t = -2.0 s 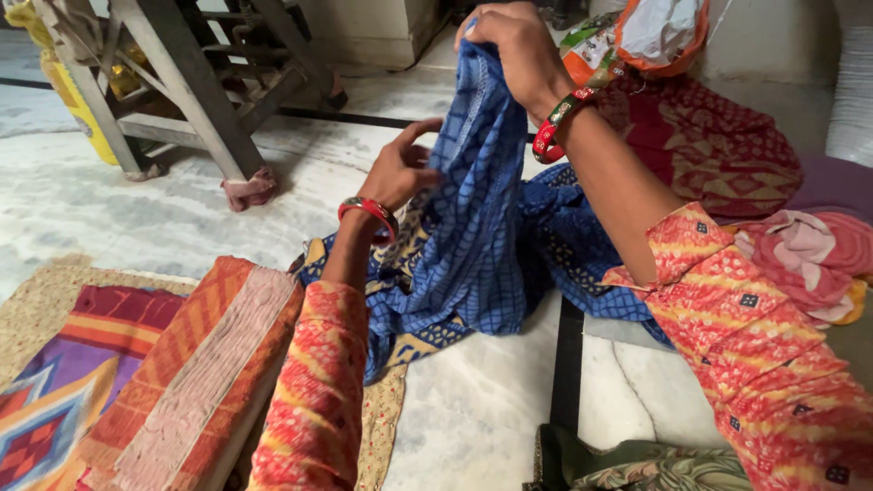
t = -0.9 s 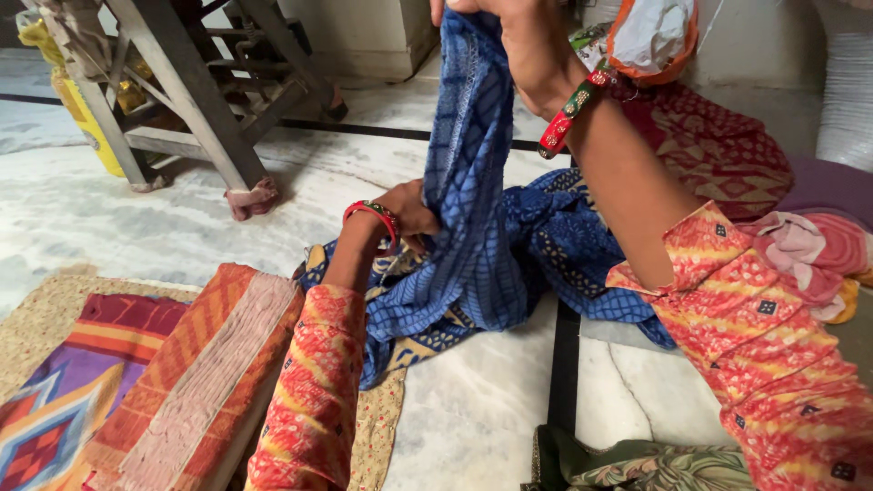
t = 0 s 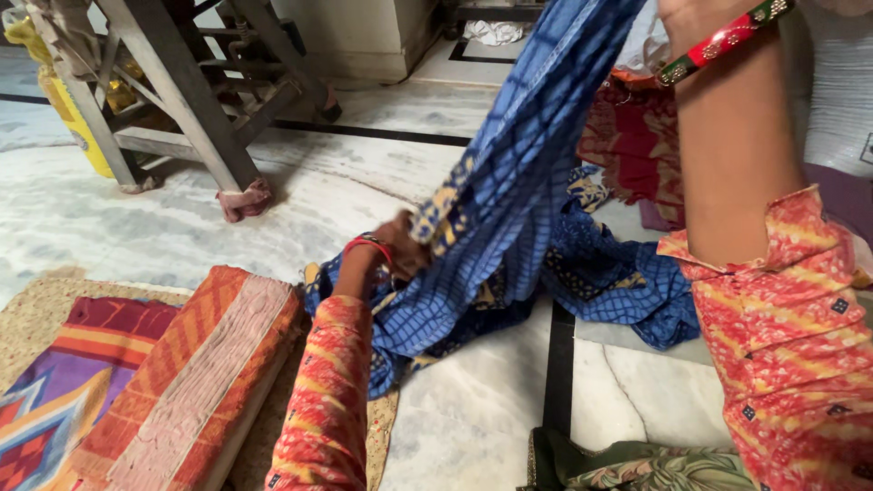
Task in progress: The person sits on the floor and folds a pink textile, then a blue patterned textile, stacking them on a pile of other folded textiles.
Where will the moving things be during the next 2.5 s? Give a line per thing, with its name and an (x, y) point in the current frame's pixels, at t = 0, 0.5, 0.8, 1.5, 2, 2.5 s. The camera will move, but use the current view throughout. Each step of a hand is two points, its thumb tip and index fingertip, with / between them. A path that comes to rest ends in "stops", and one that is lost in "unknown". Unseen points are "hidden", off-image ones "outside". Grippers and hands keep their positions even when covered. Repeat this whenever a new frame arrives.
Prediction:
blue patterned textile: (498, 239) (473, 209) (496, 242) (493, 244) (477, 259) (472, 245)
left hand: (422, 257)/(408, 216) (322, 147)/(259, 94) (380, 261)/(361, 235) (448, 168)/(464, 142) (445, 115)/(453, 118) (445, 131)/(448, 115)
right hand: outside/(673, 8) outside outside outside (454, 65)/(440, 63) (479, 16)/(469, 9)

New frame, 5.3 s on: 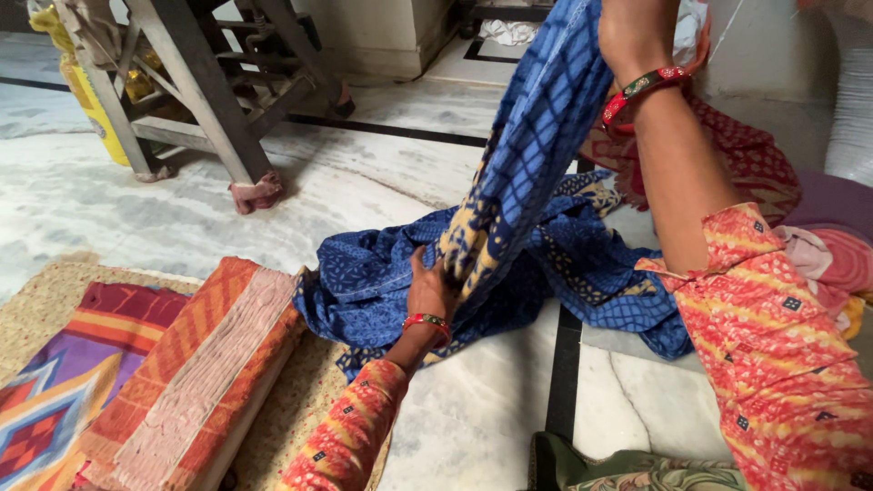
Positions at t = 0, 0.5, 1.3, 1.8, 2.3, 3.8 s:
blue patterned textile: (502, 245) (498, 244) (497, 246) (499, 260) (479, 288) (509, 224)
left hand: (453, 284)/(444, 258) (427, 259)/(404, 246) (350, 240)/(334, 241) (337, 233)/(328, 235) (411, 199)/(401, 198) (532, 309)/(534, 276)

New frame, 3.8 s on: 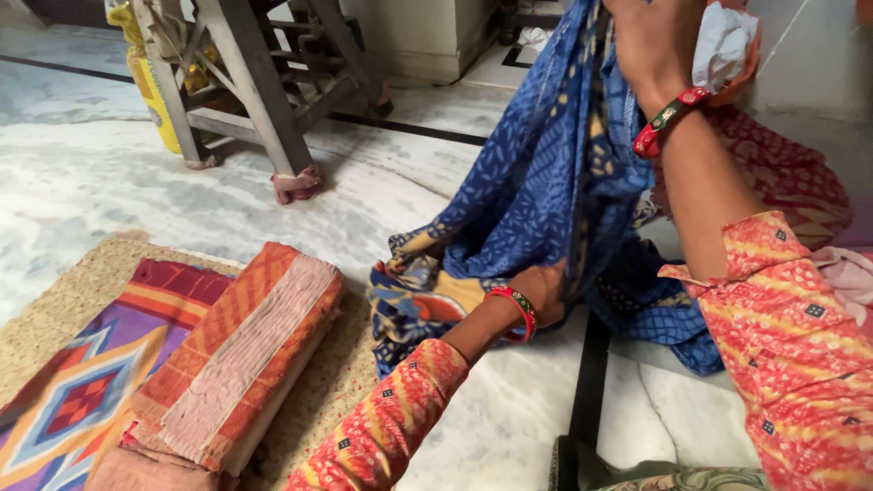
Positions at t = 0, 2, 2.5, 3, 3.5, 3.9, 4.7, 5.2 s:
blue patterned textile: (539, 211) (525, 203) (517, 202) (513, 196) (522, 204) (535, 228) (557, 235) (558, 215)
left hand: (554, 298)/(558, 266) (396, 194)/(367, 173) (399, 172)/(353, 155) (377, 162)/(359, 170) (363, 154)/(361, 164) (407, 177)/(411, 183) (439, 233)/(437, 224) (476, 267)/(474, 252)

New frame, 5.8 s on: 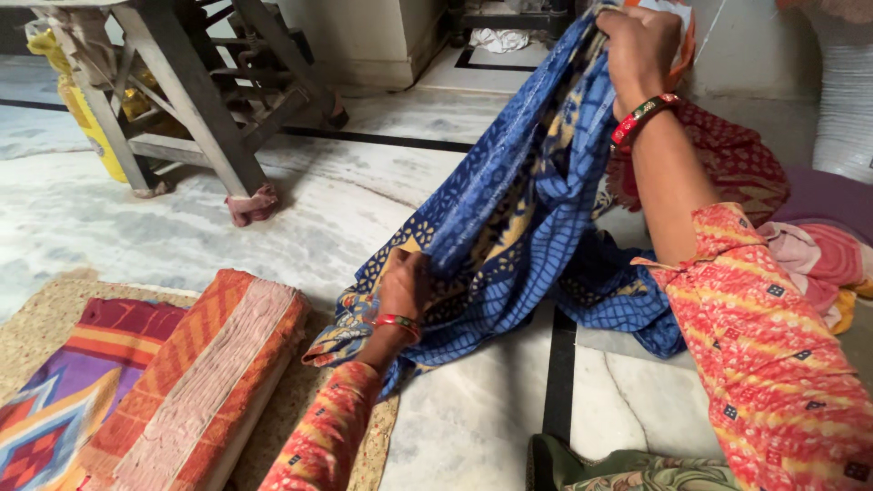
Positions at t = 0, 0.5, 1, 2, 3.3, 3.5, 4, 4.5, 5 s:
blue patterned textile: (511, 232) (507, 240) (493, 253) (476, 277) (484, 248) (490, 253) (489, 261) (479, 258) (475, 243)
left hand: (422, 269)/(424, 261) (346, 234)/(340, 227) (354, 182)/(355, 176) (409, 187)/(385, 178) (318, 241)/(330, 241) (336, 244)/(337, 229) (328, 242)/(335, 240) (329, 223)/(327, 216) (297, 180)/(300, 188)
right hand: (602, 17)/(603, 34) (613, 49)/(616, 57) (586, 80)/(596, 84) (446, 149)/(454, 140) (548, 87)/(559, 90) (562, 101)/(577, 109) (561, 135)/(575, 143) (555, 132)/(568, 139) (548, 119)/(560, 128)

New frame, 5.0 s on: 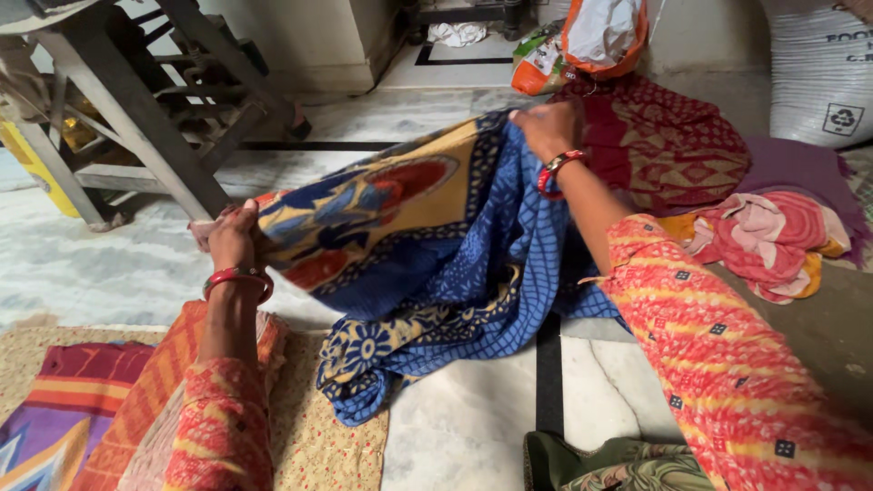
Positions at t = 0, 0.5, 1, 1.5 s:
blue patterned textile: (450, 252) (441, 283) (440, 292) (434, 294)
left hand: (252, 206)/(257, 214) (245, 197)/(245, 204) (366, 175)/(370, 187) (379, 175)/(380, 180)
right hand: (511, 115)/(526, 123) (478, 103)/(481, 112) (398, 166)/(401, 153) (388, 177)/(399, 175)

